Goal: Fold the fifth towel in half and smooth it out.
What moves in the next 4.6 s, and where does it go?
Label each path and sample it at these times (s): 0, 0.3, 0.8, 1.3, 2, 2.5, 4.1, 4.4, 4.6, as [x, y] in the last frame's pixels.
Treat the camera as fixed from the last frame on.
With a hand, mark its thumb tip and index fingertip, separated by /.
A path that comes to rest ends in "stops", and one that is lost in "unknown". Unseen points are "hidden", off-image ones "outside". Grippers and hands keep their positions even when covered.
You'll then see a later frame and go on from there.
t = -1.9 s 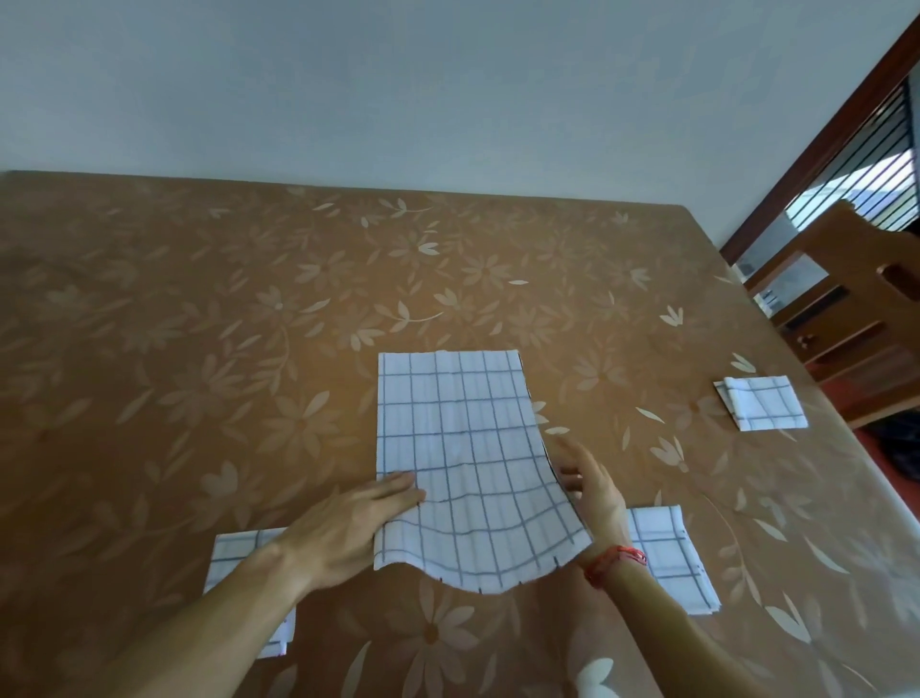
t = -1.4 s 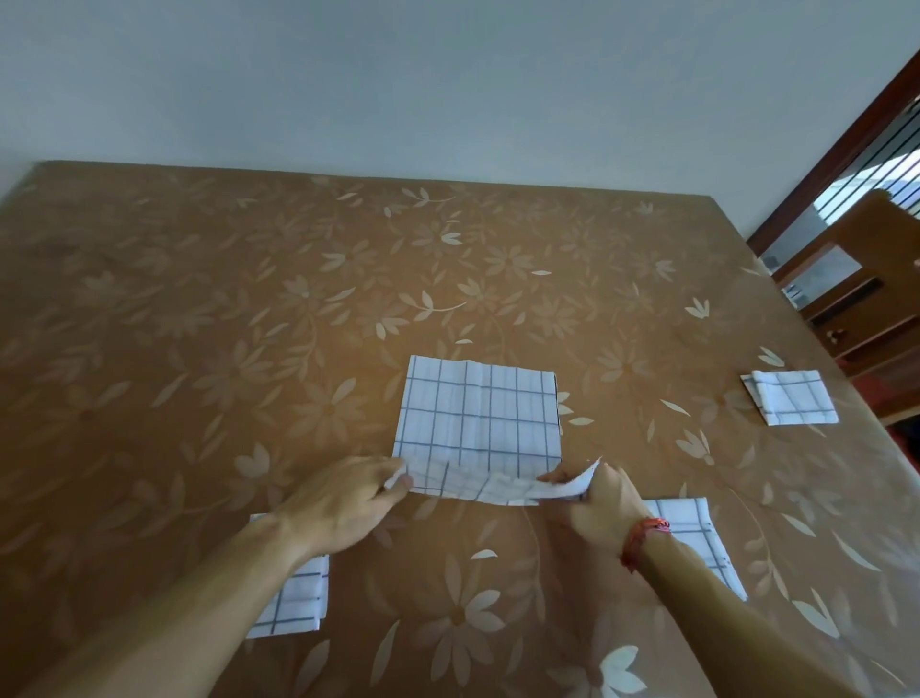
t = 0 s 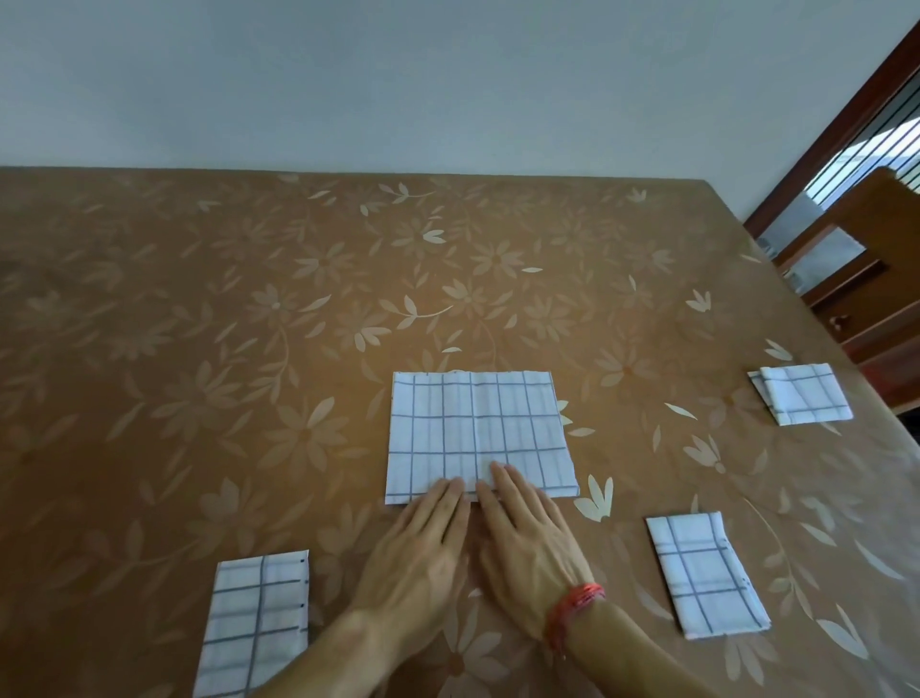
white checked towel: [479, 436] [477, 434] [477, 436] [475, 438] [474, 436] [480, 435] [470, 502] stops
left hand: [466, 549]/[459, 502] [424, 548]/[417, 501] [400, 557]/[405, 502] [410, 550]/[410, 489] [407, 555]/[407, 507] [409, 554]/[408, 493] [394, 547]/[431, 489] [387, 560]/[421, 505] [390, 558]/[405, 526]
right hand: [487, 530]/[489, 491] [480, 542]/[487, 503] [459, 554]/[473, 495] [532, 515]/[552, 476] [544, 409]/[553, 432] [542, 428]/[549, 432] unknown

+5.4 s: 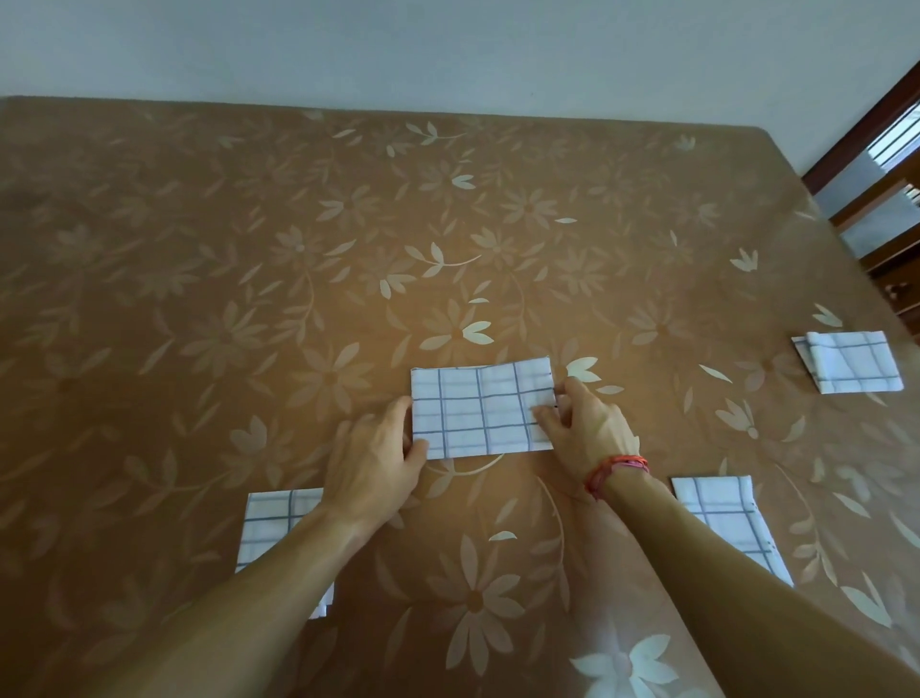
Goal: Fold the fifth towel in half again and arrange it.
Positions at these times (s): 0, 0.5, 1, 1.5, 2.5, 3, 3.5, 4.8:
white checked towel: [484, 409] [478, 409] [493, 407] [484, 407] [481, 408] [480, 414] [482, 417] [472, 429]
left hand: [422, 433]/[420, 403] [413, 431]/[413, 382] [417, 430]/[419, 379] [420, 432]/[416, 373] [439, 449]/[446, 412] unknown
right hand: [543, 403]/[549, 400] [517, 392]/[533, 360] [431, 424]/[435, 378] [437, 432]/[454, 372] [507, 424]/[530, 363] [508, 400]/[522, 344] [511, 402]/[523, 385] [496, 455]/[513, 414]

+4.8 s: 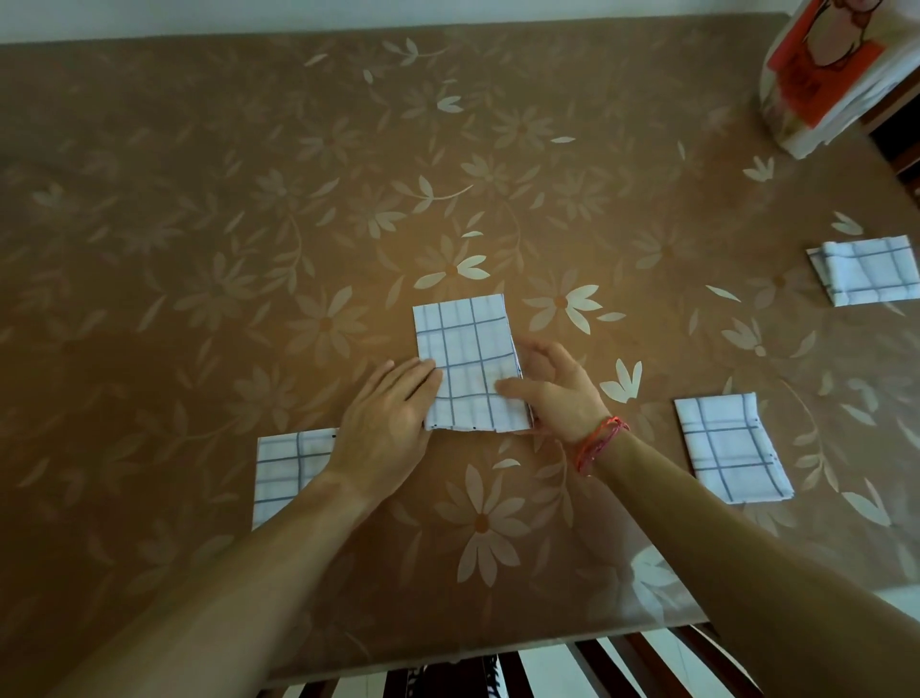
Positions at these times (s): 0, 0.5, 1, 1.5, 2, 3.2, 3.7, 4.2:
white checked towel: [470, 364] [469, 376] [467, 360] [465, 350] stops
left hand: [417, 411]/[431, 372] [414, 413]/[428, 378] [423, 402]/[427, 396] [421, 369]/[418, 342] [420, 368]/[419, 315] [415, 364]/[423, 321] [413, 362]/[422, 314] [427, 355]/[432, 302]
right hand: [495, 387]/[512, 346] [518, 406]/[507, 388] [525, 409]/[539, 419] [511, 357]/[511, 356] [506, 344]/[511, 313] [436, 356]/[442, 313] [497, 357]/[506, 306] [495, 356]/[504, 306]

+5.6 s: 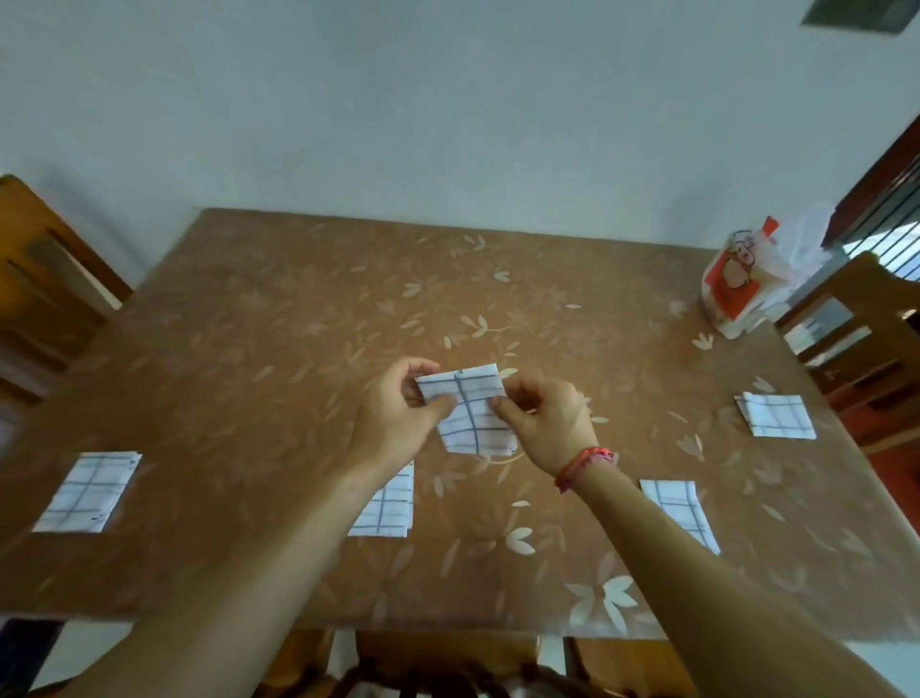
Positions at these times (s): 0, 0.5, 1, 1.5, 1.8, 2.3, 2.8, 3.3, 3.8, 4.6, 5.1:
white checked towel: [469, 410] [427, 401] [221, 427] outside outside outside outside outside outside outside [93, 263]
left hand: [453, 397]/[442, 369] [386, 393]/[392, 387] [166, 424]/[162, 419] outside outside outside outside outside outside outside [84, 248]/[96, 252]
right hand: [497, 401]/[492, 401] [458, 394]/[456, 386] [266, 397]/[266, 399] outside outside outside outside outside outside outside [117, 256]/[107, 249]

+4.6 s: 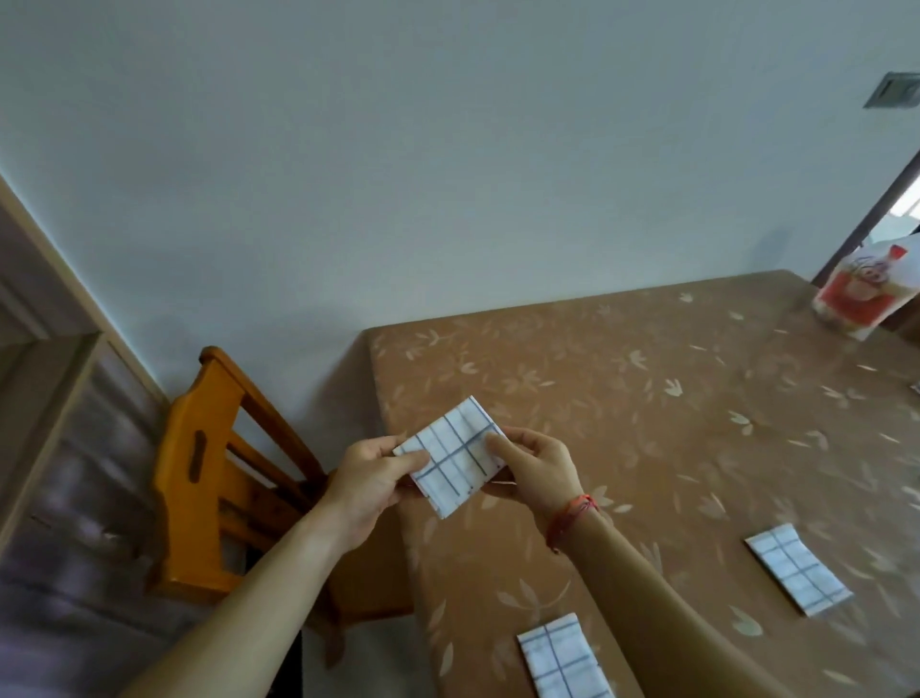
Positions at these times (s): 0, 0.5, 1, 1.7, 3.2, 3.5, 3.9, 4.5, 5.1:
white checked towel: [453, 456] [463, 423] [456, 402] [462, 386] stops
left hand: [428, 455]/[437, 452] [442, 410]/[447, 411] [428, 399]/[430, 395] [436, 382]/[433, 379] [450, 387]/[458, 369] [439, 392]/[443, 377] [442, 393]/[443, 378] [430, 401]/[435, 385] [430, 372]/[435, 371]
right hand: [487, 437]/[482, 436] [488, 409]/[483, 405] [479, 389]/[478, 388] [483, 380]/[479, 372] [453, 388]/[453, 366] [449, 384]/[453, 365] [462, 386]/[472, 364] [470, 399]/[484, 375] [486, 364]/[486, 377]

